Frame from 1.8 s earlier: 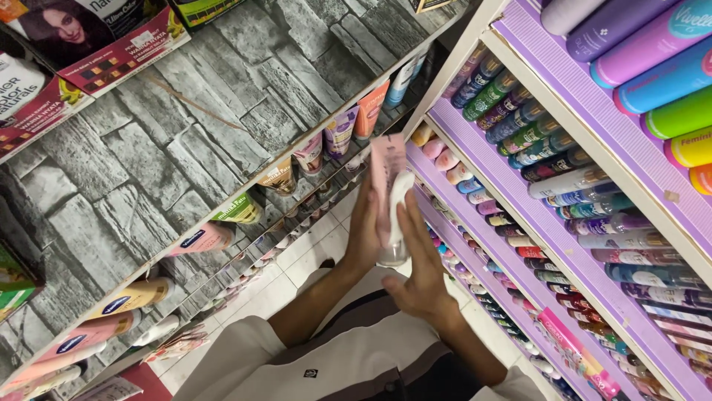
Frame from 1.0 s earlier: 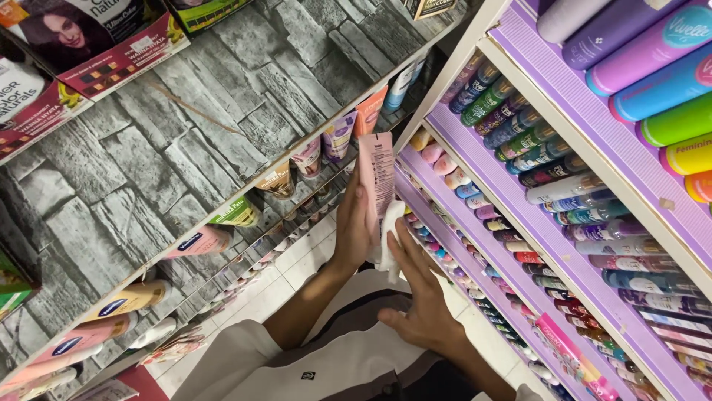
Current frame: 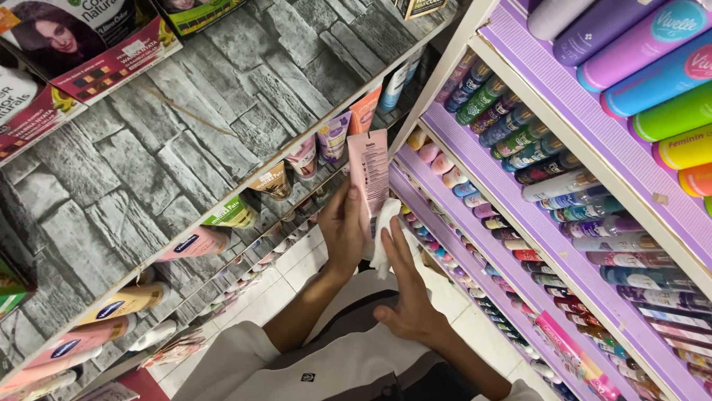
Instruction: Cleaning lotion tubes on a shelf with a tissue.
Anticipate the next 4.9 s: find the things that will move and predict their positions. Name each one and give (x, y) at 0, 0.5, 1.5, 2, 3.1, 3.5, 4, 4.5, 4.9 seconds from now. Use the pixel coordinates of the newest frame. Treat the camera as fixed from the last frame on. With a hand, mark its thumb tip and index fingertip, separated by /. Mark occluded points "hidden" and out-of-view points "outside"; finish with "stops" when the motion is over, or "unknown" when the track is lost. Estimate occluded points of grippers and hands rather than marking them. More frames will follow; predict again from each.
pink Vaseline lotion tube: (370, 184) (394, 207) (392, 221) (365, 187) (384, 196) (394, 219) (381, 194) (392, 214) (372, 189)
white tissue: (385, 232) (422, 191) (398, 182) (381, 246) (395, 227) (406, 166) (383, 243) (403, 164) (384, 233)
left hand: (353, 192)/(352, 167) (369, 210)/(388, 200) (387, 229)/(384, 188) (345, 190)/(340, 152) (365, 195)/(373, 169) (385, 210)/(397, 183) (359, 190)/(368, 164) (379, 205)/(387, 173) (352, 183)/(361, 157)
right hand: (375, 310)/(386, 230) (419, 270)/(424, 182) (393, 261)/(402, 179) (373, 314)/(389, 242) (379, 321)/(401, 230) (392, 251)/(410, 171) (372, 334)/(388, 244) (379, 246)/(410, 170) (368, 326)/(390, 232)

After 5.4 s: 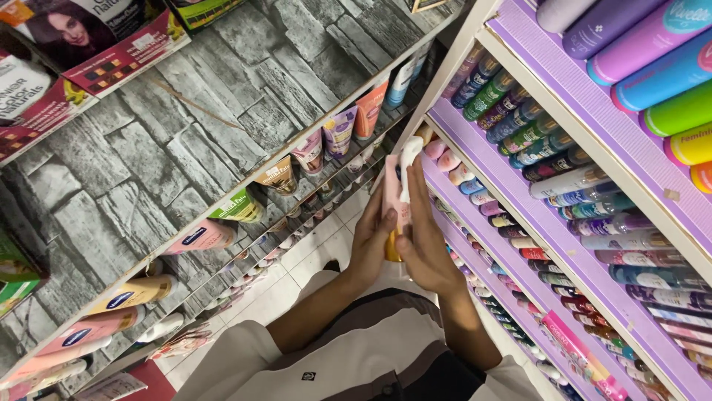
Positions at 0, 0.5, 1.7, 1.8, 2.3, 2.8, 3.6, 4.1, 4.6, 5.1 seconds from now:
pink Vaseline lotion tube: (393, 207) (370, 179) (379, 175) (387, 183) (387, 191) (394, 194) (373, 190) (384, 201) (377, 181) (385, 196)
white tissue: (407, 163) (397, 231) (389, 227) (395, 209) (401, 186) (418, 214) (391, 235) (400, 171) (388, 229) (397, 182)
left hand: (392, 209)/(386, 172) (350, 179)/(331, 146) (362, 188)/(374, 163) (369, 195)/(382, 171) (372, 204)/(382, 179) (377, 205)/(364, 168) (360, 196)/(352, 160) (375, 208)/(397, 195) (352, 184)/(377, 179) (372, 196)/(388, 189)
right hand: (394, 240)/(414, 168) (409, 302)/(396, 231) (369, 305)/(397, 228) (368, 288)/(402, 210) (387, 257)/(406, 186) (396, 286)/(412, 209) (368, 307)/(394, 234) (373, 239)/(410, 167) (366, 294)/(396, 225) (373, 249)/(410, 179)

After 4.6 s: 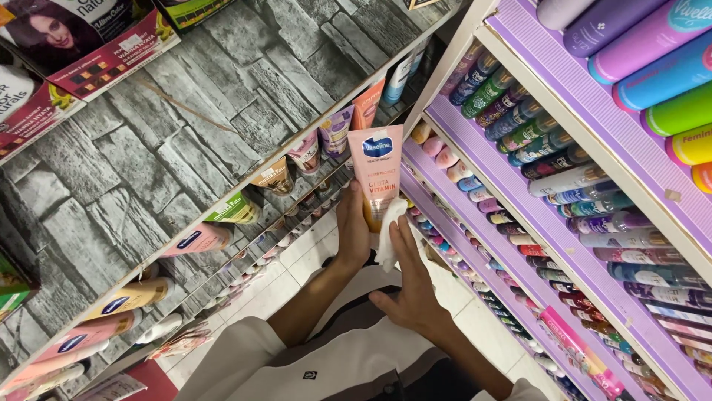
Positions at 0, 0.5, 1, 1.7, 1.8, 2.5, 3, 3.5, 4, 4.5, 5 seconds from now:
pink Vaseline lotion tube: (377, 182) (385, 196) (373, 178) (374, 181) (377, 180) (403, 190) (388, 189) (350, 278) (247, 319) (205, 369) (201, 359)
white tissue: (388, 229) (396, 183) (395, 223) (400, 215) (402, 217) (416, 178) (401, 243) (360, 277) (254, 389) (186, 394) outside
left hand: (352, 184)/(377, 180) (372, 197)/(388, 190) (352, 179)/(360, 160) (357, 182)/(359, 162) (358, 181)/(359, 161) (394, 196)/(392, 174) (371, 200)/(367, 176) (336, 287)/(331, 258) (229, 339)/(227, 312) (194, 388)/(188, 356) (185, 380)/(176, 352)
right hand: (367, 295)/(396, 225) (372, 250)/(410, 180) (374, 291)/(399, 222) (390, 274)/(406, 212) (390, 278)/(404, 217) (406, 218)/(423, 173) (397, 276)/(405, 244) (353, 301)/(362, 271) outside/(255, 392) outside/(186, 390) outside

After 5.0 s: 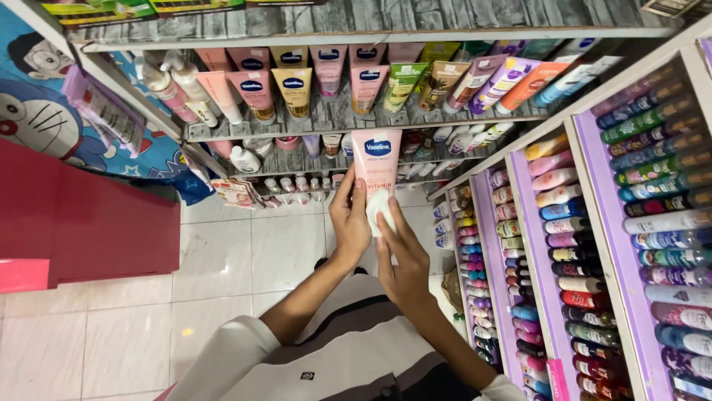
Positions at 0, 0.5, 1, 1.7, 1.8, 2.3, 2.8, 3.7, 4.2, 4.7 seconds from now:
pink Vaseline lotion tube: (377, 176) (366, 181) (331, 182) (335, 158) (336, 154) (331, 120) (327, 97) (325, 106) (331, 96) (330, 86)
white tissue: (378, 211) (383, 185) (368, 170) (369, 189) (369, 189) (358, 149) (347, 123) (343, 149) (342, 150) (341, 142)
left hand: (361, 181)/(359, 161) (356, 184)/(356, 163) (343, 185)/(340, 165) (338, 166)/(334, 145) (336, 164)/(331, 143) (331, 158)/(323, 135) (332, 131)/(321, 108) (327, 141)/(311, 120) (334, 147)/(321, 118) (337, 139)/(318, 111)
right hand: (381, 235)/(380, 211) (381, 207)/(384, 185) (364, 192)/(371, 171) (344, 199)/(363, 167) (344, 195)/(360, 166) (339, 153)/(358, 126) (329, 126)/(345, 98) (351, 155)/(354, 124) (347, 158)/(344, 116) (344, 148)/(343, 107)

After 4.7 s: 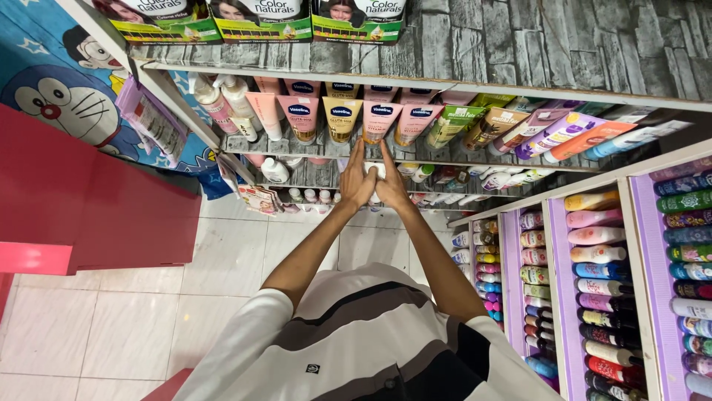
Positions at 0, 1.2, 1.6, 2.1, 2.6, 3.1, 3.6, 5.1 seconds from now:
white tissue: (376, 172) (410, 160) (407, 162) (412, 169) (473, 197) (436, 189) (431, 197) (371, 246)
pink Vaseline lotion tube: (415, 123) (415, 123) (424, 121) (423, 135) (426, 196) (425, 193) (416, 203) (383, 190)
left hand: (373, 169)/(357, 138) (416, 113)/(428, 93) (417, 113)/(428, 95) (422, 133)/(429, 115) (431, 174)/(436, 162) (422, 159)/(426, 153) (376, 219)/(412, 206) (360, 209)/(371, 181)
right hand: (378, 178)/(383, 138) (414, 159)/(430, 126) (409, 166)/(427, 130) (416, 175)/(432, 140) (478, 201)/(484, 181) (408, 217)/(444, 181) (390, 224)/(438, 195) (333, 307)/(379, 240)

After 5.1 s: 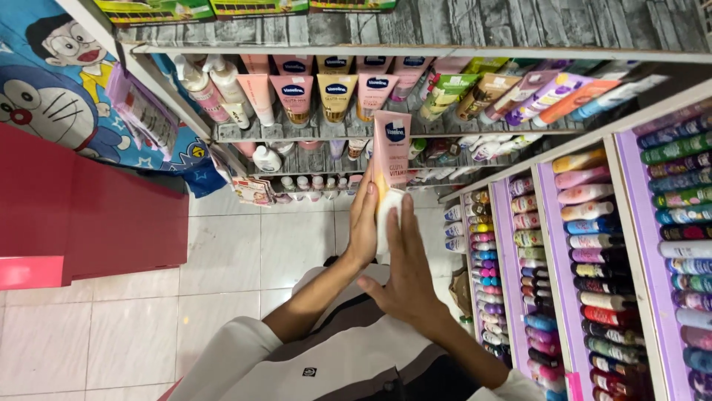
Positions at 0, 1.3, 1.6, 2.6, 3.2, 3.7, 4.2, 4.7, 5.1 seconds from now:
white tissue: (388, 216) (450, 166) (398, 221) (395, 224) (428, 196) (454, 185) (424, 210) (449, 167) (396, 201)
pink Vaseline lotion tube: (390, 163) (421, 195) (394, 168) (386, 168) (414, 189) (427, 198) (410, 162) (429, 195) (390, 165)
left hand: (370, 183)/(378, 155) (409, 211)/(408, 181) (372, 183)/(372, 154) (374, 181)/(371, 152) (398, 196)/(401, 167) (416, 210)/(412, 181) (389, 172)/(381, 148) (420, 208)/(425, 182) (374, 177)/(399, 161)
right hand: (357, 279)/(396, 209) (455, 227)/(458, 164) (415, 272)/(412, 206) (388, 290)/(408, 215) (427, 261)/(429, 192) (463, 230)/(445, 176) (427, 271)/(430, 210) (446, 231)/(455, 163) (378, 260)/(407, 191)

